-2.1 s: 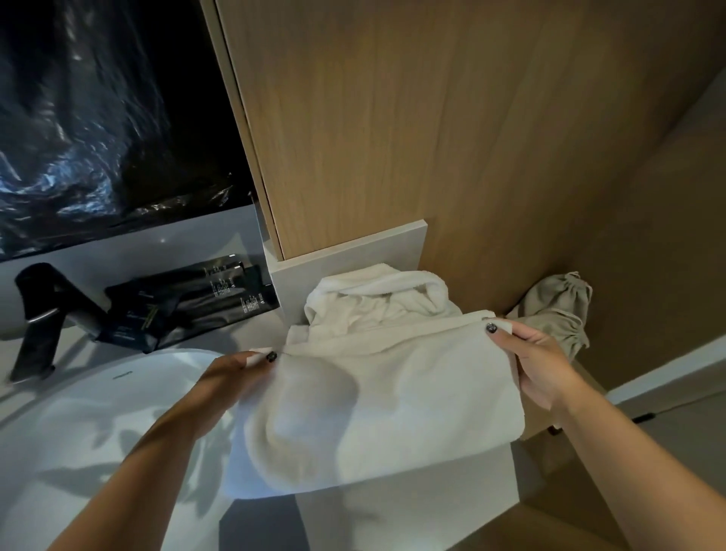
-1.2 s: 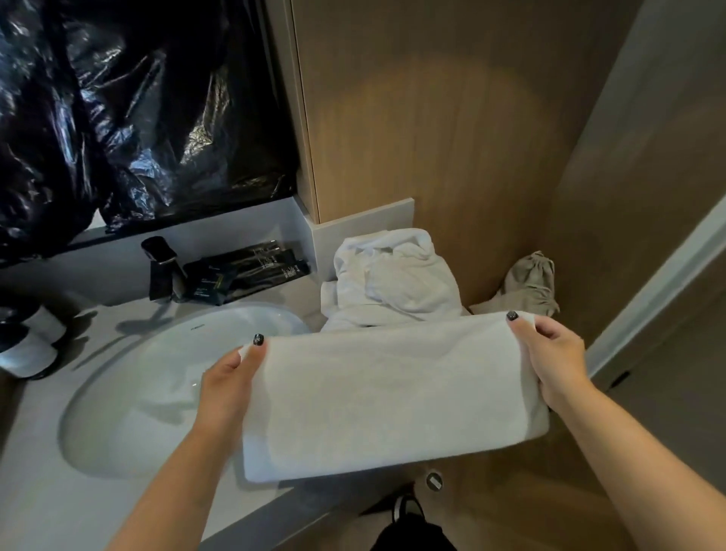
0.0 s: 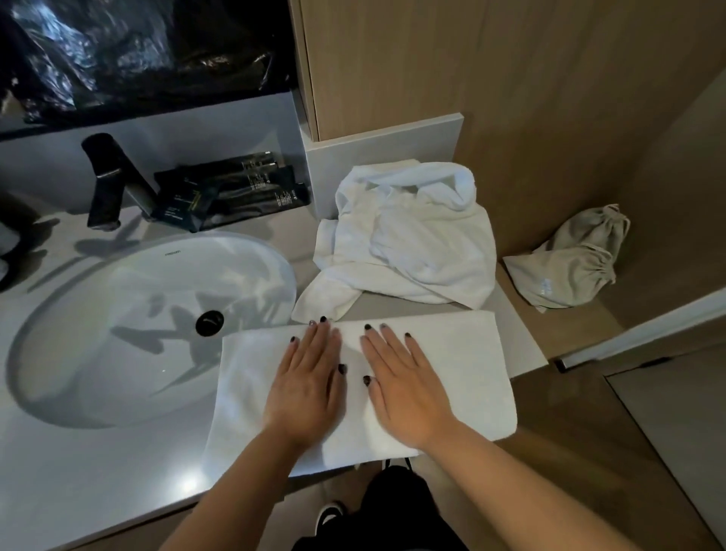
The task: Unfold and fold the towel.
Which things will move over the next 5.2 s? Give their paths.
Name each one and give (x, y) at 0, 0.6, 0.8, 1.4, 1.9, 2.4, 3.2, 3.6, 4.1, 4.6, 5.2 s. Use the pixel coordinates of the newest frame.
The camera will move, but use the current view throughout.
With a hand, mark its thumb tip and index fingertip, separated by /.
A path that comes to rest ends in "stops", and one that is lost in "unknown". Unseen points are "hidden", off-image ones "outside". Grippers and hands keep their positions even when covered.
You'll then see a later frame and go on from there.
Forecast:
white towel: (361, 389) (366, 386) (360, 391) (353, 400) (347, 410) (357, 401) (373, 395) (369, 392) (354, 398) stops
left hand: (339, 369)/(334, 332) (312, 361)/(283, 315) (336, 384)/(316, 335) (256, 436)/(248, 383) (276, 442)/(271, 382) (292, 430)/(286, 372) (371, 398)/(377, 343) (369, 388)/(359, 332) (299, 377)/(291, 328) (273, 411)/(269, 365) (289, 503)/(313, 417)
right hand: (371, 378)/(368, 345) (429, 342)/(447, 300) (363, 387)/(369, 346) (341, 427)/(338, 375) (402, 451)/(441, 436) (350, 443)/(363, 433) (467, 423)/(477, 408) (496, 407)/(540, 387) (407, 363)/(436, 317) (435, 371)/(490, 340) (407, 438)/(421, 426)

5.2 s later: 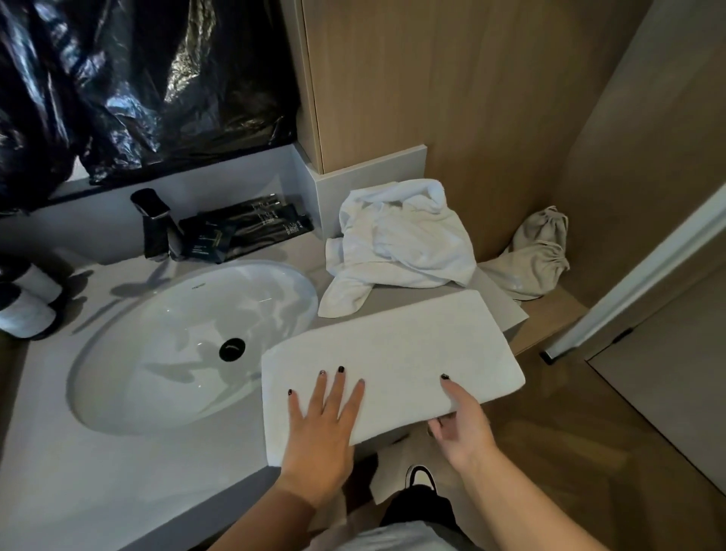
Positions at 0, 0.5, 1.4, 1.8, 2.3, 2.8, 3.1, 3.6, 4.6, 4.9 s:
white towel: (388, 369) (393, 357) (391, 344) (382, 338) (379, 345) (377, 342) (385, 339) (374, 340) stops
left hand: (343, 470)/(351, 391) (302, 404)/(313, 383) (285, 354)/(275, 354) (275, 351)/(268, 357) (277, 336)/(264, 349) (340, 334)/(333, 321) (356, 334)/(353, 321) (348, 336)/(326, 312) (329, 342)/(306, 333) (328, 342)/(305, 334)
right hand: (434, 385)/(442, 378) (509, 363)/(513, 322) (508, 342)/(508, 340) (486, 303)/(487, 307) (477, 308)/(488, 312) (470, 301)/(481, 302) (423, 312)/(415, 287) (377, 328)/(369, 298) (407, 300)/(414, 299) (400, 288)/(428, 305)

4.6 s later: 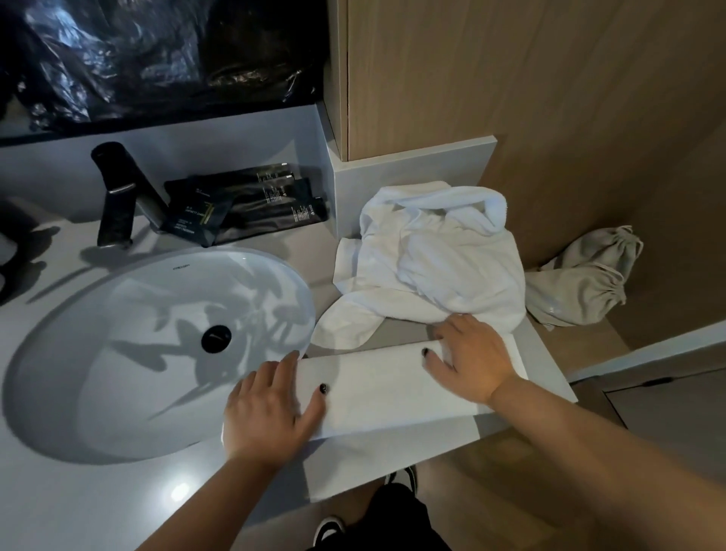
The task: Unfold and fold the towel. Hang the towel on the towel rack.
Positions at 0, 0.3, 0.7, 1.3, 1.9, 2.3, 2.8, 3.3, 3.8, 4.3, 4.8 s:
white towel: (374, 389) (377, 398) (384, 429) hidden hidden hidden hidden hidden hidden hidden hidden
left hand: (317, 389)/(293, 363) (315, 392)/(291, 366) (367, 451)/(345, 351) outside unknown
right hand: (426, 349)/(435, 343) (420, 333)/(451, 364) (410, 332)/(446, 342) unknown

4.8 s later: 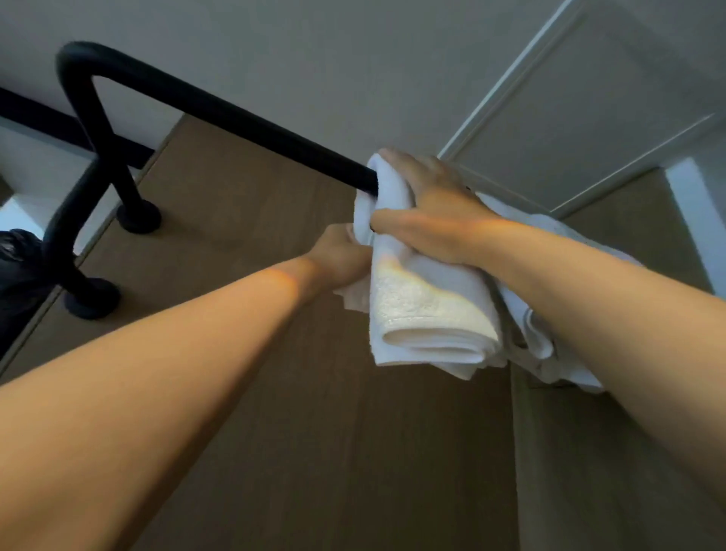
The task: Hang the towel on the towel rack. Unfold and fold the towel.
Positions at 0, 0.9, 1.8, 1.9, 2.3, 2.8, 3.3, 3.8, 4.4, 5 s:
white towel: (425, 284) (402, 234) (414, 242) (413, 242) (422, 242) (452, 242) (407, 260) (407, 260) hidden hidden
left hand: (381, 247)/(379, 255) (394, 270)/(391, 263) (398, 277)/(393, 287) (390, 278)/(383, 286) (390, 268)/(373, 288) (422, 277)/(365, 302) (269, 411)/(236, 356) unknown
right hand: (373, 218)/(370, 166) (414, 255)/(438, 236) (436, 251)/(425, 268) (436, 252)/(424, 272) (439, 273)/(424, 293) (477, 343)/(469, 340) (416, 477)/(432, 400) unknown

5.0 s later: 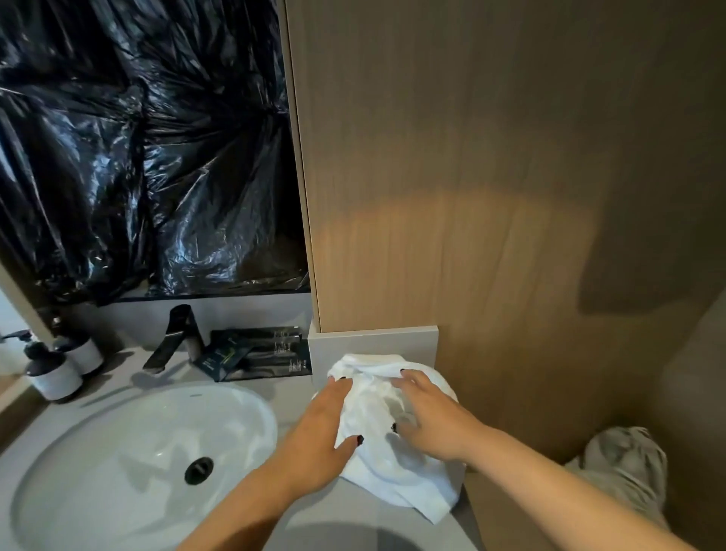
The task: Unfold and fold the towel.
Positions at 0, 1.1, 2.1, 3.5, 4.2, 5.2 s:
white towel: (391, 443) (408, 423) (417, 481) (394, 416) (420, 441) (447, 485)
left hand: (359, 429)/(346, 372) (358, 417)/(365, 398) (344, 420)/(333, 382) (305, 323)/(316, 320) (378, 351)/(368, 290) (353, 402)/(360, 396)
right hand: (393, 421)/(389, 375) (463, 436)/(446, 401) (487, 392)/(476, 384) (549, 302)/(545, 292) (452, 218)/(437, 216) (604, 433)/(573, 425)

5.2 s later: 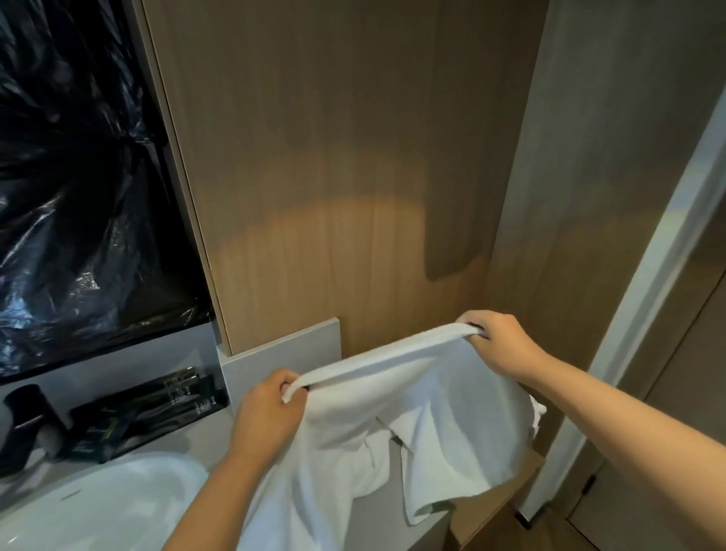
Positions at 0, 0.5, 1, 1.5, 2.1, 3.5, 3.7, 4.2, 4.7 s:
white towel: (391, 415) (426, 473) (448, 469) (397, 449) (384, 469) (338, 548) (339, 545) (355, 549) (408, 484)
left hand: (300, 389)/(306, 381) (384, 420)/(369, 407) (414, 424)/(400, 397) (328, 405)/(324, 400) (291, 498)/(285, 444) (319, 449)/(338, 452) (315, 454)/(336, 439) (339, 470)/(348, 425) (383, 448)/(375, 424)
right hand: (468, 335)/(452, 337) (423, 385)/(411, 368) (421, 384)/(410, 364) (456, 381)/(455, 381) (426, 421)/(410, 390) (330, 459)/(326, 460) (336, 444)/(334, 449) (341, 443)/(338, 401) (402, 357)/(397, 353)

